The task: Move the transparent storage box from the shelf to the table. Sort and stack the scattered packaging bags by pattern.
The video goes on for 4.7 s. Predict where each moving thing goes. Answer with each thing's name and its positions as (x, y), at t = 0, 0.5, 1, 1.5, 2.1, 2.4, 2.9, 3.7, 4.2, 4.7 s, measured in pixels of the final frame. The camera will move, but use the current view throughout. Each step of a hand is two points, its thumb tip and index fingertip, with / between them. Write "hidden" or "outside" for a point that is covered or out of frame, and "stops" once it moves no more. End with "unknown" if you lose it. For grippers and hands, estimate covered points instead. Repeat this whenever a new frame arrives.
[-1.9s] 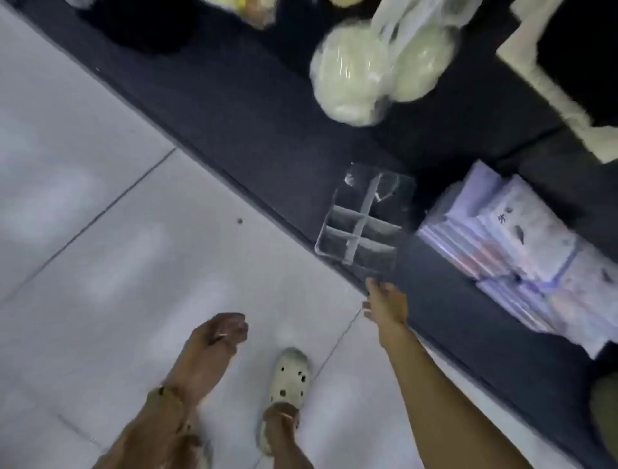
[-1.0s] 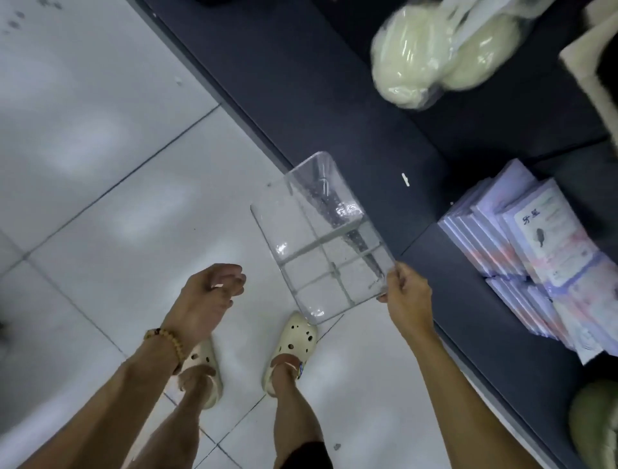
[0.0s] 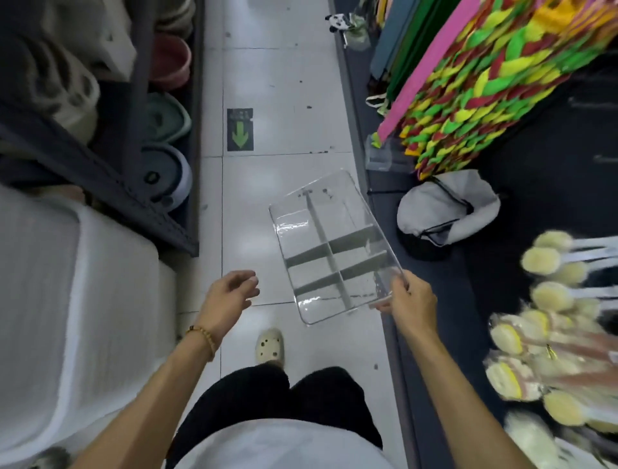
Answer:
transparent storage box with dividers: (334, 248) (338, 96) outside outside outside outside outside outside outside outside
left hand: (254, 279)/(257, 275) (275, 100)/(276, 101) outside outside outside outside outside outside outside outside
right hand: (396, 278)/(391, 293) (385, 93)/(378, 108) outside outside outside outside outside outside outside outside

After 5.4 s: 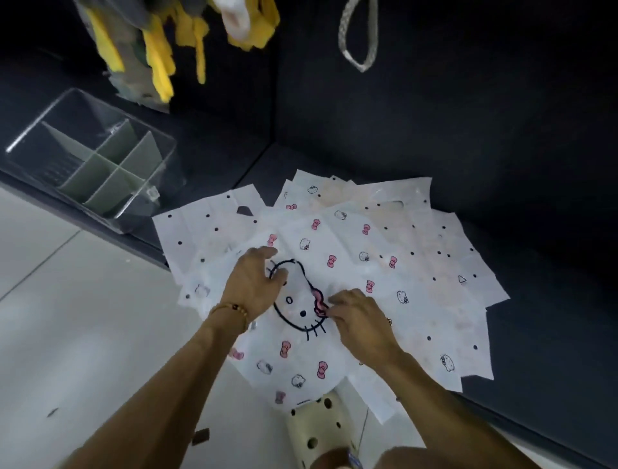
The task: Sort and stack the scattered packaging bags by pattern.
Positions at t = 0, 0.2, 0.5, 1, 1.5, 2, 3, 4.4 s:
Hello Kitty plastic bag: (304, 300) (307, 299) (315, 305) (388, 314) (540, 393) (584, 399) outside outside
pink polka-dot plastic bags: hidden hidden hidden hidden (321, 269) (321, 269) (316, 283) (316, 279)
left hand: (284, 267)/(273, 248) (301, 268)/(270, 236) (298, 273)/(263, 242) (352, 300)/(347, 284) (514, 348)/(532, 342) (477, 363)/(481, 340) (346, 327)/(329, 289) (265, 249)/(289, 255)
right hand: (337, 316)/(325, 313) (348, 314)/(335, 306) (373, 297)/(406, 275) (483, 314)/(477, 311) (614, 380)/outside (551, 379)/(562, 363) (380, 323)/(394, 282) (341, 292)/(321, 276)

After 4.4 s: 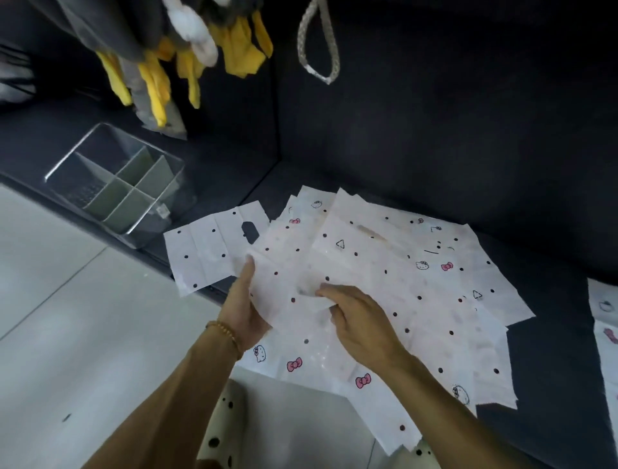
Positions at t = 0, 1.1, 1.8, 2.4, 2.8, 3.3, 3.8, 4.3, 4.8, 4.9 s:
pink polka-dot plastic bags: (323, 295) (318, 320) (302, 325) (309, 325) (330, 324) (421, 339) (562, 393) (578, 387) (583, 380) (583, 380)
Hello Kitty plastic bag: hidden hidden (273, 287) (273, 287) (273, 287) (273, 287) (273, 287) (273, 287) (298, 299) (298, 298)
left hand: (259, 262)/(285, 268) (266, 313)/(278, 297) (244, 305)/(247, 295) (257, 271)/(279, 282) (301, 316)/(306, 302) (394, 328)/(403, 313) (536, 372)/(544, 352) (535, 390)/(531, 360) (326, 326)/(314, 304) (297, 327)/(282, 302)
right hand: (335, 305)/(315, 289) (349, 261)/(345, 256) (376, 304)/(391, 289) (353, 287)/(354, 283) (441, 313)/(476, 304) (545, 362)/(575, 353) (607, 396)/(611, 373) (558, 401)/(568, 379) (377, 301)/(386, 277) (332, 308)/(341, 264)

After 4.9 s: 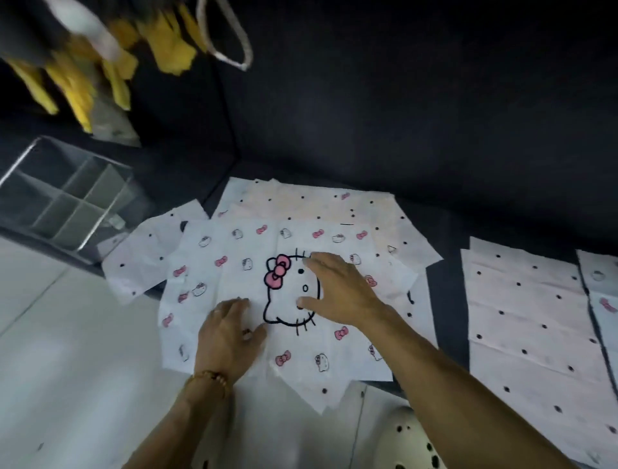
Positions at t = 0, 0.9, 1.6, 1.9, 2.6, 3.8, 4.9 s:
Hello Kitty plastic bag: (275, 295) (283, 346) (394, 319) (590, 395) outside outside hidden
pink polka-dot plastic bags: hidden (299, 266) (299, 266) (299, 266) (299, 266) (299, 266) (269, 313)
left hand: (264, 322)/(248, 299) (222, 335)/(213, 321) (343, 305)/(345, 286) (508, 361)/(507, 333) outside (290, 343)/(292, 332) (171, 334)/(173, 335)
right hand: (297, 299)/(304, 255) (267, 314)/(270, 320) (487, 292)/(481, 290) outside outside (421, 297)/(411, 295) (293, 272)/(299, 254)

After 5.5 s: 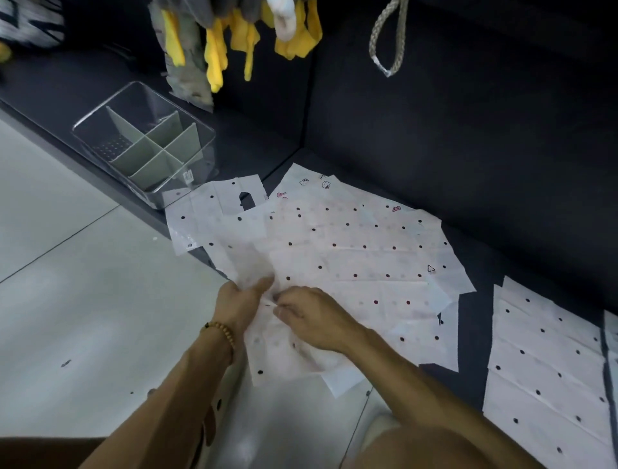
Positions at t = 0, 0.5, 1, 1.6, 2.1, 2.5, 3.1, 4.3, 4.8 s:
pink polka-dot plastic bags: (304, 295) (273, 315) (285, 302) (272, 307) (271, 299) (272, 297) (292, 291) (535, 381) (556, 377)
left hand: (269, 275)/(266, 279) (211, 312)/(219, 300) (240, 287)/(239, 283) (213, 296)/(216, 287) (211, 296)/(218, 287) (195, 262)/(217, 270) (263, 273)/(268, 263) (507, 363)/(493, 345) (297, 305)/(290, 297)
right hand: (277, 307)/(285, 316) (343, 279)/(348, 271) (246, 310)/(248, 314) (330, 259)/(369, 251) (360, 222)/(359, 219) (313, 248)/(306, 250) (330, 258)/(327, 254) (562, 383)/(561, 375) (391, 267)/(402, 257)

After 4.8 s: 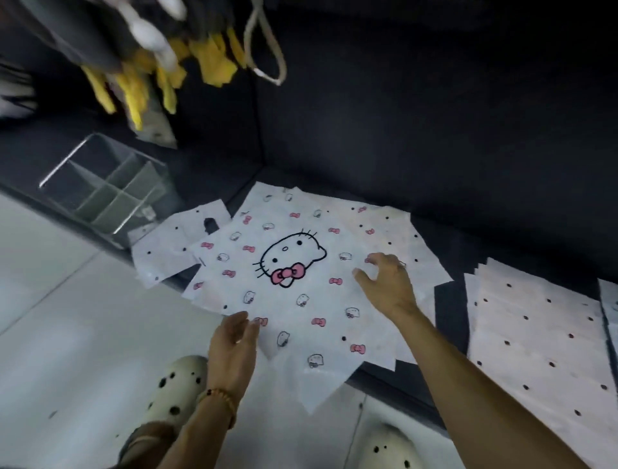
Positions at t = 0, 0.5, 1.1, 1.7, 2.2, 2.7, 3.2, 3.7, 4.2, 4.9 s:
Hello Kitty plastic bag: (292, 276) (294, 285) (534, 372) outside outside outside outside hidden hidden hidden
pink polka-dot plastic bags: hidden hidden (286, 257) (286, 257) (286, 257) (286, 257) (286, 257) (307, 284) (302, 288) (309, 326)
left hand: (256, 322)/(251, 315) (258, 325)/(251, 314) (460, 350)/(457, 326) outside outside outside (423, 342)/(430, 335) (255, 318)/(242, 317) (265, 292)/(243, 287) (250, 311)/(234, 317)
right hand: (354, 268)/(367, 256) (343, 272)/(358, 267) (597, 354)/(603, 315) outside outside outside (544, 334)/(531, 328) (315, 281)/(335, 249) (343, 287)/(335, 284) (254, 323)/(250, 329)

